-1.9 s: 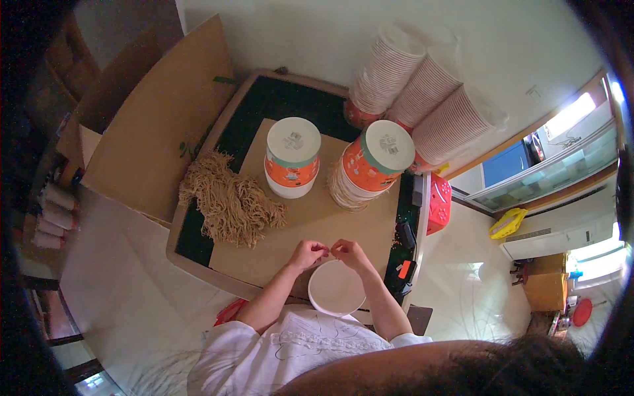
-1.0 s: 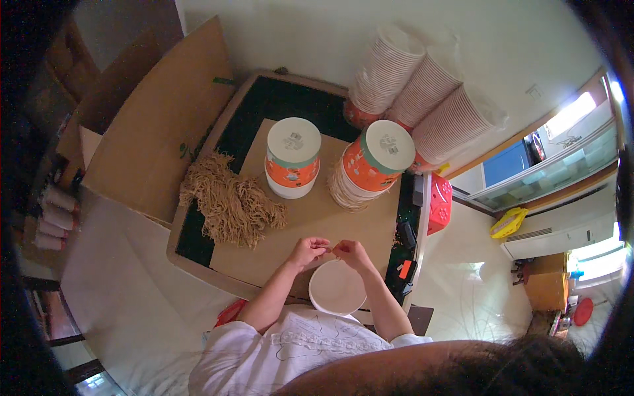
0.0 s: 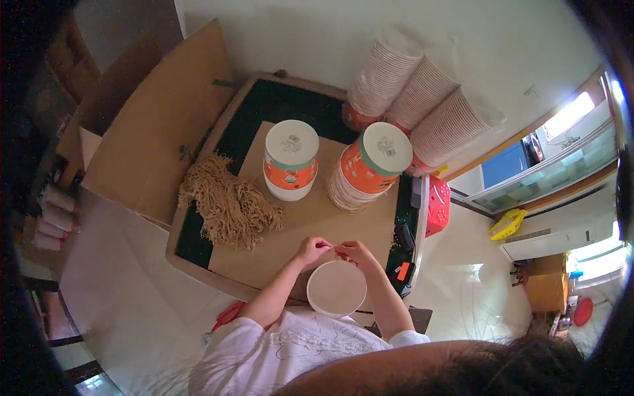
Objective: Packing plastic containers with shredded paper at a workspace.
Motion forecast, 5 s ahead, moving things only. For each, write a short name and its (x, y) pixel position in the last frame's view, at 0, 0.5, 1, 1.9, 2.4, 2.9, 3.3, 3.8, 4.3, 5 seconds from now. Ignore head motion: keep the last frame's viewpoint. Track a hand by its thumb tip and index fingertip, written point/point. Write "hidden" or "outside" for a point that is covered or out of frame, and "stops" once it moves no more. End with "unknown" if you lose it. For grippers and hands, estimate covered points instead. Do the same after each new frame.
orange paper bucket with white inside: (336, 288) (336, 288) (337, 289) (338, 290) (336, 290) (333, 268) (320, 257) (323, 263) (332, 266) (334, 265)
piece of brown twine: (334, 247) (328, 252) (335, 257) (336, 259) (334, 258) (362, 262) (367, 266) (408, 267) (315, 255) (319, 264)
left hand: (330, 246)/(329, 246) (322, 241)/(321, 241) (334, 260)/(337, 255) (333, 257)/(332, 256) (333, 255)/(332, 253) (307, 256)/(300, 248) (293, 264)/(291, 252) (295, 264)/(296, 253) (300, 252)/(300, 247) (315, 265)/(318, 262)
right hand: (337, 248)/(336, 253) (335, 256)/(336, 261) (338, 259)/(336, 262) (335, 261)/(340, 264) (335, 259)/(337, 263) (363, 253)/(362, 256) (393, 249)/(389, 250) (473, 243)/(470, 240) (319, 256)/(315, 255) (321, 266)/(318, 272)

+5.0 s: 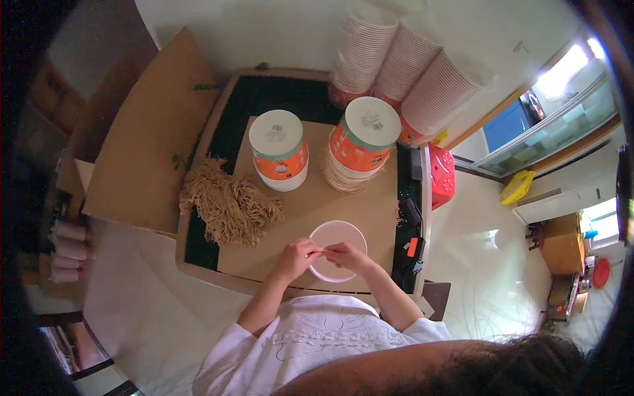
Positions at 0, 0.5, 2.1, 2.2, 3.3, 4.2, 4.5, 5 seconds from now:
orange paper bucket with white inside: (337, 250) (337, 252) (346, 253) (347, 253) (354, 254) (348, 269) stops
piece of brown twine: (322, 251) (321, 246) (317, 248) (317, 248) (324, 242) hidden hidden (333, 238)
left hand: (318, 253)/(320, 249) (314, 244)/(314, 245) (313, 241)/(316, 240) (314, 241)/(317, 240) (315, 229)/(317, 229) (322, 235)/(324, 237) (317, 237)/(323, 237) (330, 233)/(331, 237)
right hand: (324, 253)/(323, 259) (323, 248)/(324, 247) (310, 262)/(307, 253) (308, 264)/(305, 255) (355, 262)/(353, 251) (304, 262)/(301, 255) (303, 261)/(301, 257) (334, 239)/(338, 240)

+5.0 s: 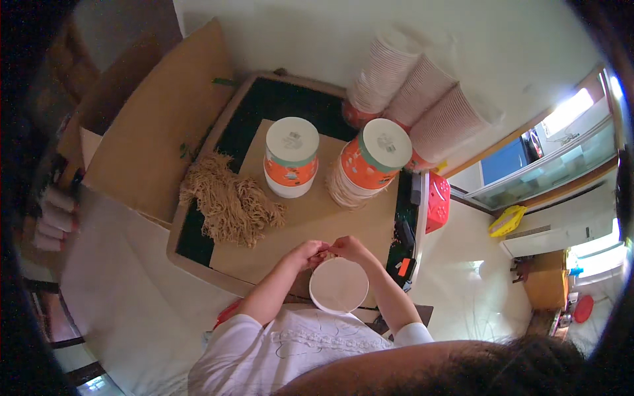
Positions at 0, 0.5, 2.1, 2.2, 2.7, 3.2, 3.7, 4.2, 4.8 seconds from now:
piece of brown twine: (330, 249) (332, 253) (334, 261) (334, 262) (334, 262) (336, 256) (337, 253) stops
left hand: (328, 244)/(328, 248) (328, 255)/(331, 253) (337, 271)/(332, 269) (334, 272)/(330, 271) (335, 276)/(333, 273) (335, 263)/(331, 261) (333, 249)/(334, 247) (334, 248)/(336, 249) (331, 242)/(334, 234)
right hand: (331, 251)/(334, 252) (335, 251)/(334, 252) (345, 260)/(338, 257) (345, 260)/(337, 256) (343, 269)/(334, 265) (337, 259)/(336, 259) (341, 250)/(340, 251) (343, 247)/(343, 249) (345, 247)/(345, 247)

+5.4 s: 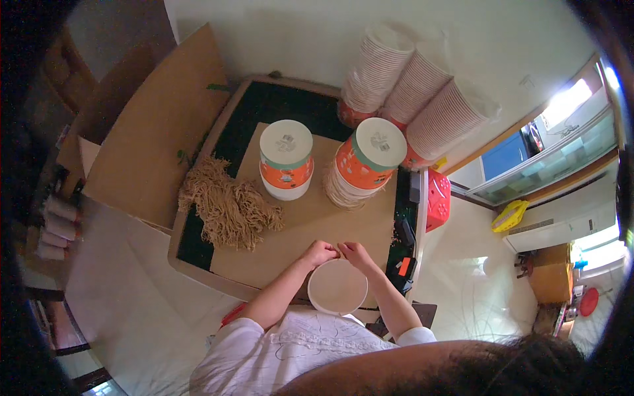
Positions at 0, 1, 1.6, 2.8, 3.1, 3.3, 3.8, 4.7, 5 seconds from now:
piece of brown twine: (339, 251) (339, 251) (339, 251) (337, 255) (338, 254) (332, 262) (330, 268) (334, 269) (335, 270)
right hand: (342, 244)/(344, 252) (344, 248)/(343, 248) (343, 247)/(341, 248) (340, 250)/(339, 252) (341, 250)/(341, 252) (341, 253)/(341, 254) stops

